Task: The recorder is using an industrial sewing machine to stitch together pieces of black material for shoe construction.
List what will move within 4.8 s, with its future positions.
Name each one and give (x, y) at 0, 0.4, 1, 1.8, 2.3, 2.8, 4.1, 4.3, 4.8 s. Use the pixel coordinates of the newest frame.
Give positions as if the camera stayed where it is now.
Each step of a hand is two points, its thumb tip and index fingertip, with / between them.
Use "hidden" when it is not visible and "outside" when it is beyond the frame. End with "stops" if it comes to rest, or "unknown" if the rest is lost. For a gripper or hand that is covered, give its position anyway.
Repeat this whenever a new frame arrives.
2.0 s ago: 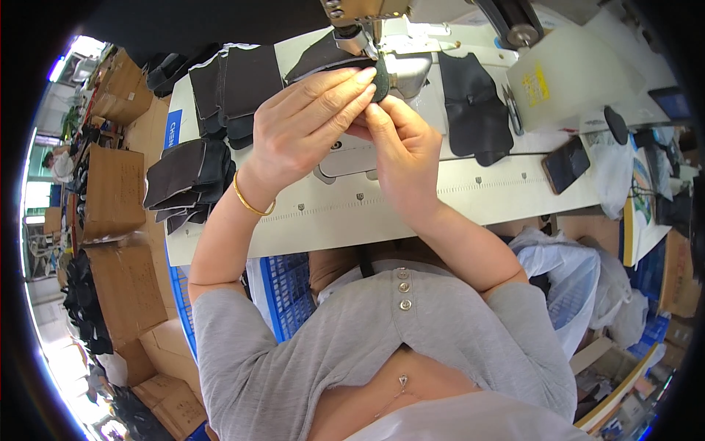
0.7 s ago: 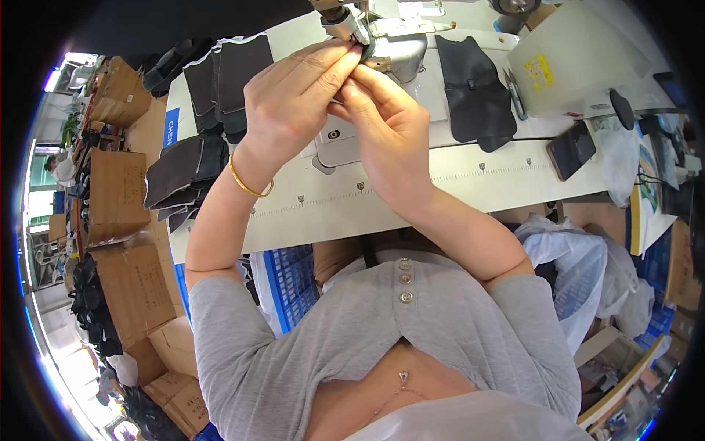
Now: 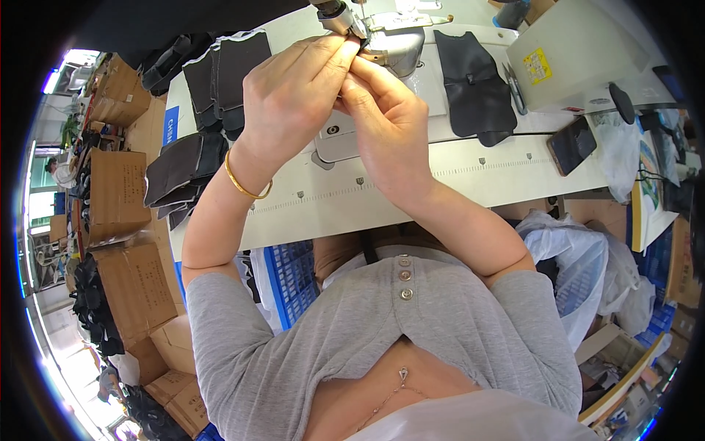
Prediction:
brown and black leather shoe upper: (359, 45) (359, 52) (359, 57) (369, 75) (351, 67) (345, 67) (336, 51) (335, 47) (369, 62)
left hand: (338, 71)/(350, 41) (334, 68)/(355, 43) (342, 58)/(349, 47) (357, 78)/(359, 72) (347, 115)/(371, 87) (355, 118)/(374, 92) (344, 92)/(378, 65) (346, 87)/(377, 62) (349, 76)/(370, 54)
right hand: (345, 79)/(330, 60) (336, 93)/(331, 82) (336, 97)/(348, 119) (370, 95)/(374, 115) (378, 104)/(361, 102) (387, 111)/(368, 105) (391, 82)/(363, 80) (388, 77)/(360, 77) (385, 72)/(357, 71)

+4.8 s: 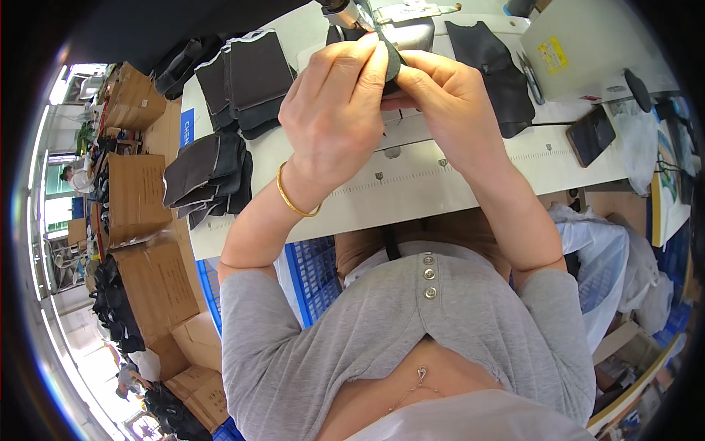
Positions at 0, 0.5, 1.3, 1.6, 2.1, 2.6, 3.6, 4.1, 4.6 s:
brown and black leather shoe upper: (380, 55) (377, 62) (372, 52) (371, 50) (372, 47) (373, 45) (369, 43) (367, 38) (350, 47)
left hand: (361, 71)/(381, 47) (363, 75)/(380, 50) (366, 98)/(383, 68) (369, 98)/(385, 69) (365, 92)/(382, 65) (354, 76)/(374, 56) (350, 75)/(364, 51) (349, 69)/(361, 44) (322, 57)/(335, 28)
right hand: (397, 65)/(369, 65) (391, 79)/(386, 100) (398, 79)/(375, 89) (399, 79)/(376, 84) (398, 76)/(372, 80) (389, 70)/(366, 78) (369, 95)/(348, 67) (355, 99)/(336, 64) (355, 95)/(344, 68)

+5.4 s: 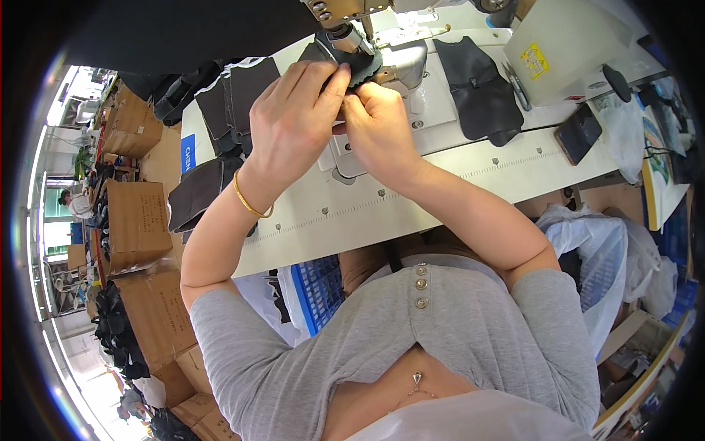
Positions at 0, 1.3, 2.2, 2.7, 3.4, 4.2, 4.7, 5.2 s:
brown and black leather shoe upper: (347, 64) (352, 54) (356, 57) (353, 55) (336, 61) (304, 68) (282, 124) (304, 126)
left hand: (334, 101)/(348, 66) (356, 88)/(370, 70) (351, 87)/(369, 68) (351, 82)/(365, 66) (326, 100)/(351, 71) (313, 106)/(346, 70) (330, 116)/(364, 77) (355, 122)/(372, 85)
right hand: (342, 94)/(336, 110) (337, 91)/(332, 103) (336, 92)/(324, 98) (335, 92)/(322, 97) (337, 91)/(330, 105) (338, 99)/(326, 111) (359, 105)/(351, 120) (377, 104)/(375, 120)

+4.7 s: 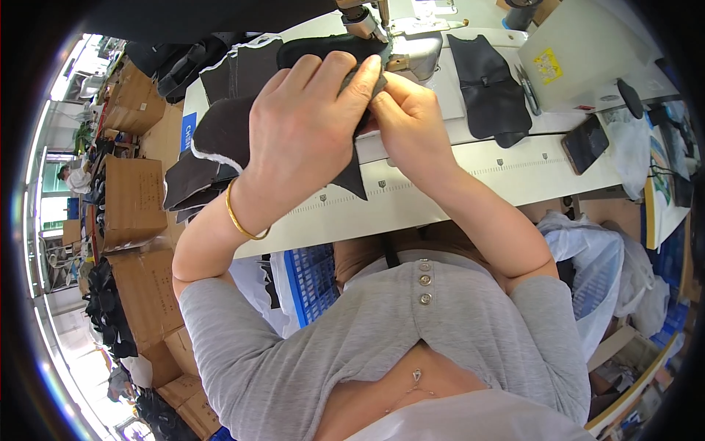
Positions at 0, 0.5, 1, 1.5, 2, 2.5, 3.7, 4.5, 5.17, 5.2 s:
brown and black leather shoe upper: (286, 105) (309, 109) (317, 113) (306, 108) (290, 113) (289, 126) (347, 192) (175, 168) (200, 163) (200, 163)
brown and black leather shoe upper: (256, 68) (256, 68) (256, 68) (256, 68) (256, 68) (256, 68) (256, 68) (256, 68) (255, 98) (258, 97)
left hand: (337, 101)/(375, 63) (362, 108)/(383, 72) (365, 110)/(391, 75) (371, 92)/(384, 61) (373, 77)/(383, 53) (373, 72)/(378, 44) (309, 193)/(314, 162) (181, 191)/(187, 160) (261, 94)/(239, 89) (263, 92)/(239, 83)
right hand: (367, 92)/(358, 107) (386, 92)/(382, 109) (390, 105)/(388, 122) (388, 85)/(380, 100) (390, 73)/(385, 91) (400, 82)/(386, 85) (375, 161)/(379, 160) (397, 151)/(388, 148) (485, 71)/(498, 58) (487, 71)/(498, 60)

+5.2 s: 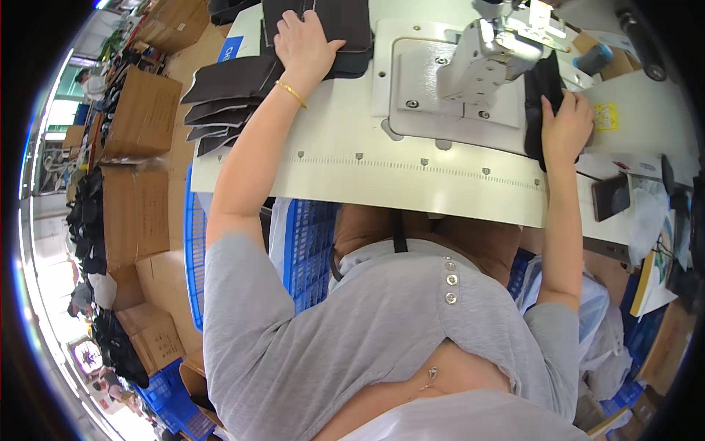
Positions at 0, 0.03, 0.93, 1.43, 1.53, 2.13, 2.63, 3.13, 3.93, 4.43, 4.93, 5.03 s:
brown and black leather shoe upper: (337, 26) (341, 26) (413, 99) (421, 112) (415, 108) (412, 105) (426, 62) (447, 19) (443, 14) (451, 16) (464, 15) (466, 25)
black contoured leather piece: (543, 101) (543, 102) (485, 162) (482, 161) (482, 154) hidden hidden hidden hidden hidden hidden hidden
left hand: (325, 32)/(305, 20) (329, 31)/(308, 13) (417, 136)/(421, 124) (419, 124)/(418, 107) (410, 117)/(408, 99) (408, 121)/(399, 89) (410, 65)/(407, 39) outside outside outside (446, 11)/outside (458, 67)/(477, 37)
right hand: (549, 97)/(565, 91) (551, 98)/(564, 93) (500, 144)/(485, 116) (467, 154)/(460, 153) (472, 158)/(464, 157) (486, 160)/(467, 156) (490, 133)/(471, 143) (502, 59)/(474, 63) (497, 57)/(468, 56) (497, 56)/(471, 62) (491, 62)/(468, 60) (490, 70)/(469, 57)

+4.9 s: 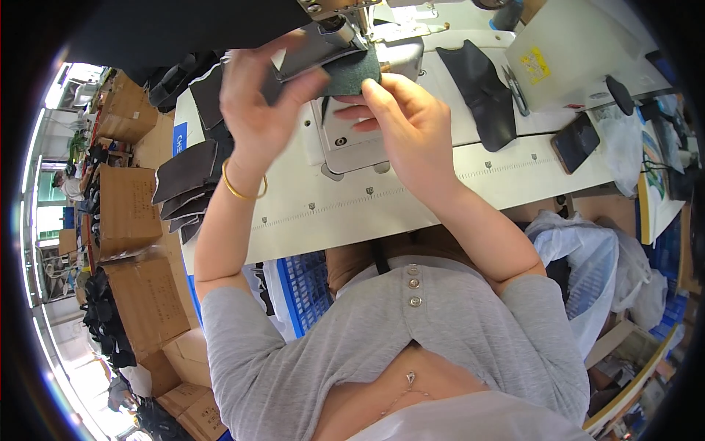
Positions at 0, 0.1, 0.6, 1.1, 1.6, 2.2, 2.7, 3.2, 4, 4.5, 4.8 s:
brown and black leather shoe upper: (325, 55) (332, 63) (326, 74) (317, 60) (315, 55) (315, 50) (311, 48) (317, 49) (357, 53) (357, 61) (357, 66)
left hand: (312, 57)/(289, 32) (346, 104)/(346, 69) (349, 101)/(351, 66) (347, 98)/(362, 78) (337, 103)/(357, 77) (339, 100)/(353, 74) (338, 87)/(351, 63) (339, 86)/(351, 57) (340, 83)/(354, 52) (333, 80)/(351, 55) (332, 79)/(349, 56)
right hand: (368, 85)/(351, 94) (370, 94)/(351, 90) (375, 93)/(349, 82) (368, 93)/(346, 94) (361, 99)/(350, 120) (358, 93)/(337, 107) (357, 83)/(331, 85) (352, 84)/(330, 73) (347, 84)/(330, 78) (327, 101)/(333, 114) (324, 102)/(324, 114)

